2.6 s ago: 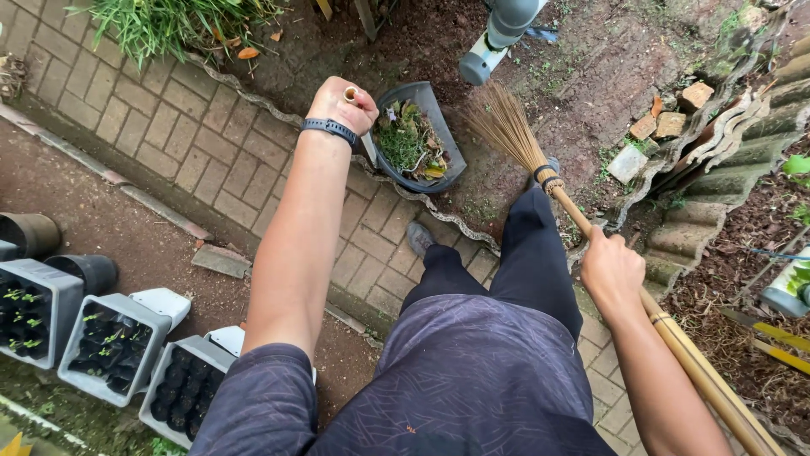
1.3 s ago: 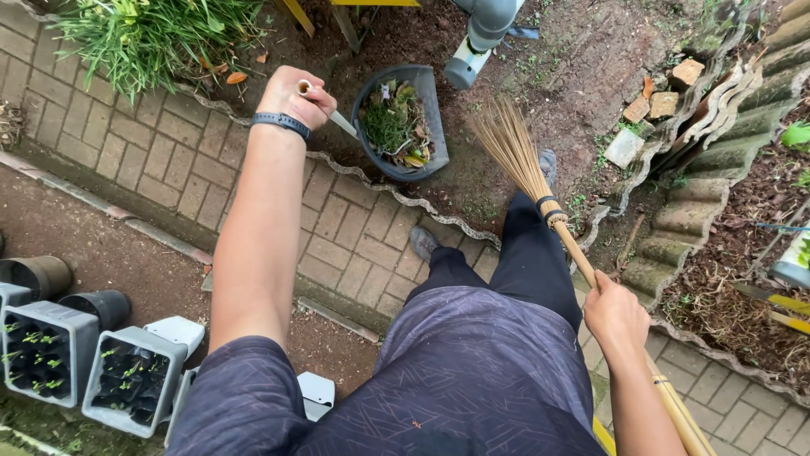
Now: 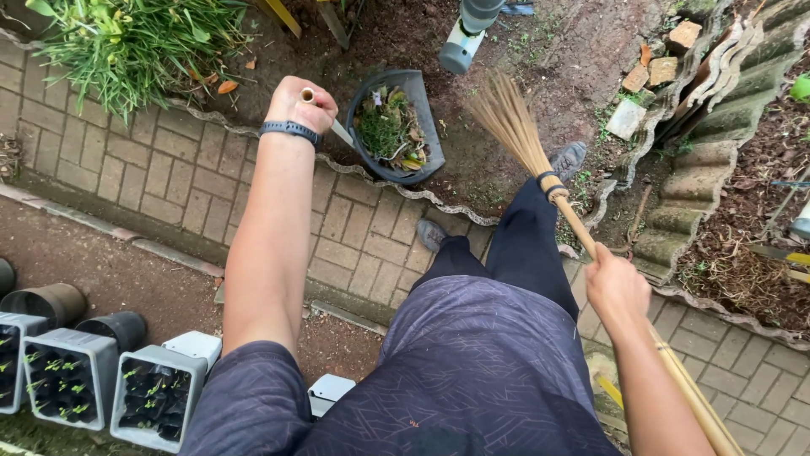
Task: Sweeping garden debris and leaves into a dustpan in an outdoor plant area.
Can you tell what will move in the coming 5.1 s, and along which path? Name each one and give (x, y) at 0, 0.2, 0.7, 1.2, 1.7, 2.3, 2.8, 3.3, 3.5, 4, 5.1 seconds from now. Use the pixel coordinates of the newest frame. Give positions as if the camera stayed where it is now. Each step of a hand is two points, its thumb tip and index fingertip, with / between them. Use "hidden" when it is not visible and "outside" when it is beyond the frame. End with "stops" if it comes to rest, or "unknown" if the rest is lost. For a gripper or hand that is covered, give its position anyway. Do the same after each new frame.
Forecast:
gray dustpan with long white handle: (394, 127) (393, 133) (393, 137) (391, 137) (401, 127) (388, 121) (296, 208) (229, 289) (182, 289) (23, 234) outside
stick broom with bamboo handle: (556, 193) (531, 188) (544, 222) (531, 210) (539, 181) (578, 188) (463, 168) (366, 151) (306, 149) (75, 111) outside
left hand: (316, 89)/(308, 89) (312, 73)/(325, 75) (308, 58)/(325, 80) (319, 130)/(321, 141) (325, 146)/(322, 152) (272, 204)/(248, 212) (322, 373)/(324, 385) (333, 418)/(346, 427) (297, 400)/(315, 409) (142, 346)/(164, 359) outside
right hand: (594, 261)/(597, 247) (565, 253)/(570, 242) (595, 295)/(595, 276) (576, 278)/(578, 262) (579, 234)/(581, 221) (643, 249)/(654, 254) unknown

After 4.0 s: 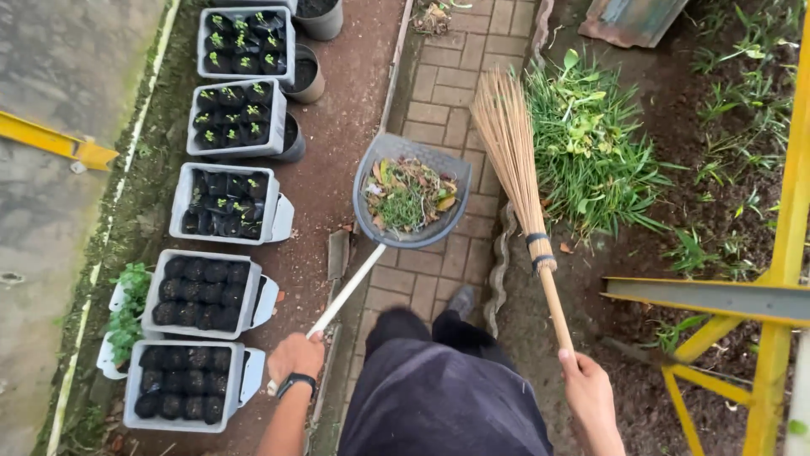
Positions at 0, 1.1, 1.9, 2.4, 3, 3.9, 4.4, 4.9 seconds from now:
gray dustpan with long white handle: (410, 193) outside outside outside outside outside outside outside
stick broom with bamboo handle: (543, 261) outside outside outside outside outside outside outside
left hand: (318, 332)/(305, 349) (377, 10)/(377, 17) outside outside outside outside outside outside
right hand: (564, 352)/(562, 365) outside outside outside outside outside outside outside

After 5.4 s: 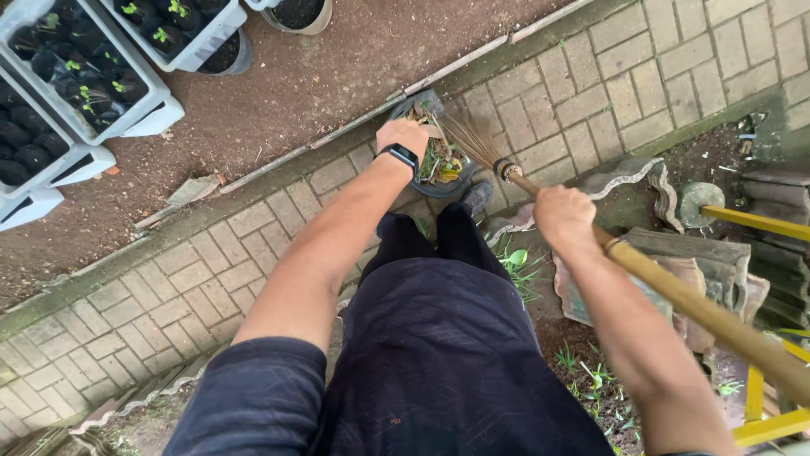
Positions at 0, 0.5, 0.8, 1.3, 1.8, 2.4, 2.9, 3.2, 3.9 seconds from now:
gray dustpan with long white handle: (433, 147) (425, 148) (419, 154) (425, 155) (393, 171) (354, 184) (357, 197) (341, 207) (332, 216)
stick broom with bamboo handle: (510, 171) (575, 96) (480, 152) (607, 106) (475, 170) (433, 176) (492, 196) (441, 220) (458, 190)
left hand: (412, 140)/(414, 140) (391, 154)/(396, 155) (388, 153)/(390, 149) (383, 160)/(383, 159) (358, 171)/(359, 170) (324, 195)/(327, 190) (310, 192)/(313, 188) (307, 209)/(307, 201) (286, 220)/(289, 212)
right hand: (551, 196)/(557, 202) (613, 116)/(628, 122) (520, 174)/(526, 176) (689, 119)/(721, 133) (527, 196)/(532, 201) (457, 200)/(467, 208) (549, 234)/(580, 244) (467, 247)/(476, 252) (479, 219)/(485, 223)

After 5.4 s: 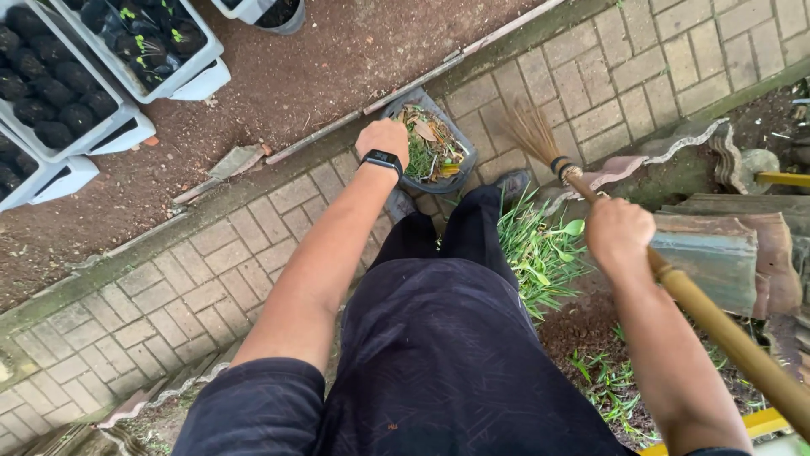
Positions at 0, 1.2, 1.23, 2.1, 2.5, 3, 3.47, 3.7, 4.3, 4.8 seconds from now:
gray dustpan with long white handle: (428, 143) (424, 147) (420, 148) (374, 177) (368, 179) (350, 184) (342, 189) (341, 185) (336, 185) (326, 193)
stick broom with bamboo handle: (570, 172) (587, 46) (567, 57) (453, 144) (535, 141) (492, 165) (493, 180) (491, 164) (414, 164) (495, 183)
left hand: (391, 141)/(395, 139) (385, 160)/(386, 157) (384, 160)/(384, 157) (351, 187)/(350, 179) (339, 183)/(341, 178) (319, 193)/(321, 187) (311, 204)/(315, 198) (309, 199)/(314, 194) (314, 198)/(320, 196) (296, 209)/(302, 204)
right hand: (606, 205)/(610, 213) (623, 63)/(634, 62) (604, 80)/(613, 79) (501, 161)/(509, 158) (625, 164)/(642, 165) (547, 194)/(564, 193) (542, 189)/(557, 189) (558, 185)/(571, 185) (448, 184)/(454, 187) (542, 210)/(555, 216)

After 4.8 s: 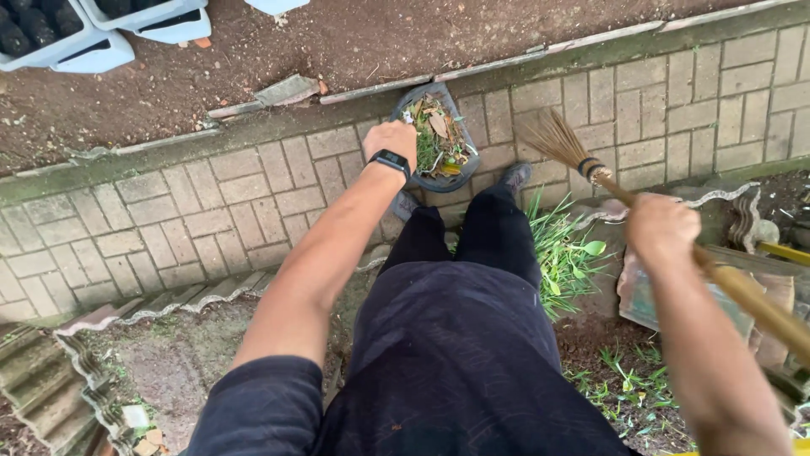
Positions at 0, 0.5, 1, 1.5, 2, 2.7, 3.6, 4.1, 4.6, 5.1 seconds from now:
gray dustpan with long white handle: (434, 138) (424, 141) (415, 145) (421, 143) (455, 121) (414, 138) (318, 158) (311, 161) (310, 158) (304, 168)
stick broom with bamboo handle: (597, 174) (594, 151) (474, 156) (576, 152) (720, 104) (538, 141) (452, 147) (436, 187) (420, 194) (430, 164)
left hand: (400, 146)/(403, 143) (382, 138)/(384, 134) (382, 147)/(384, 141) (375, 138)/(378, 136) (395, 135)/(394, 135) (383, 143)/(375, 156) (300, 149)/(305, 164) (290, 141)/(290, 162) (285, 146)/(288, 161) (273, 151)/(276, 167)
right hand: (643, 209)/(651, 218) (660, 188)/(673, 199) (498, 184)/(503, 182) (659, 191)/(657, 190) (789, 141)/(809, 149) (559, 177)/(559, 180) (472, 181)/(481, 189) (501, 232)/(515, 243) (457, 234)/(466, 241) (444, 207)/(457, 213)

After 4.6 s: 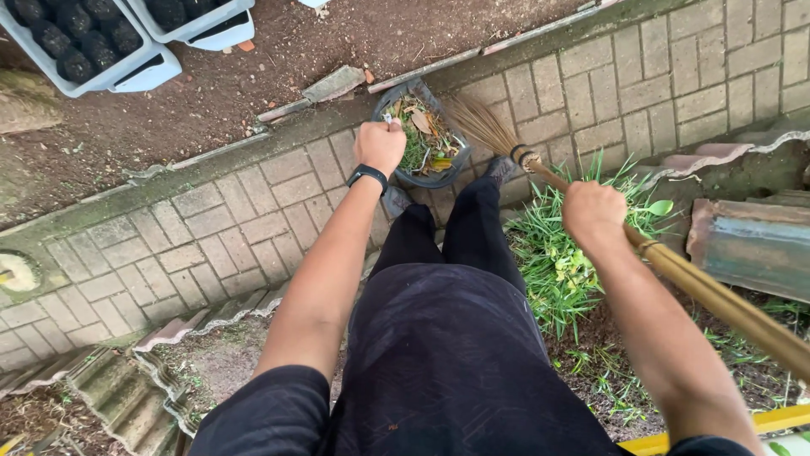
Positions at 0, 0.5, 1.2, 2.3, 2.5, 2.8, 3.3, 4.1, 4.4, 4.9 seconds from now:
gray dustpan with long white handle: (420, 134) (414, 145) (411, 150) (420, 153) (416, 148) (427, 151) (505, 132) outside outside outside
stick broom with bamboo handle: (529, 160) (541, 126) (510, 163) (484, 196) (493, 199) (506, 206) (631, 219) outside outside outside
left hand: (396, 124)/(397, 141) (383, 131)/(385, 148) (380, 129)/(379, 145) (380, 129)/(391, 150) (373, 168)/(379, 174) (385, 190)/(387, 194) (408, 227)/(399, 215) (804, 101)/outside outside outside
right hand: (578, 196)/(584, 202) (559, 170)/(573, 174) (585, 207)/(586, 207) (519, 232)/(521, 238) (529, 244)/(531, 247) (541, 251)/(542, 252) (679, 308)/(672, 294) outside outside outside

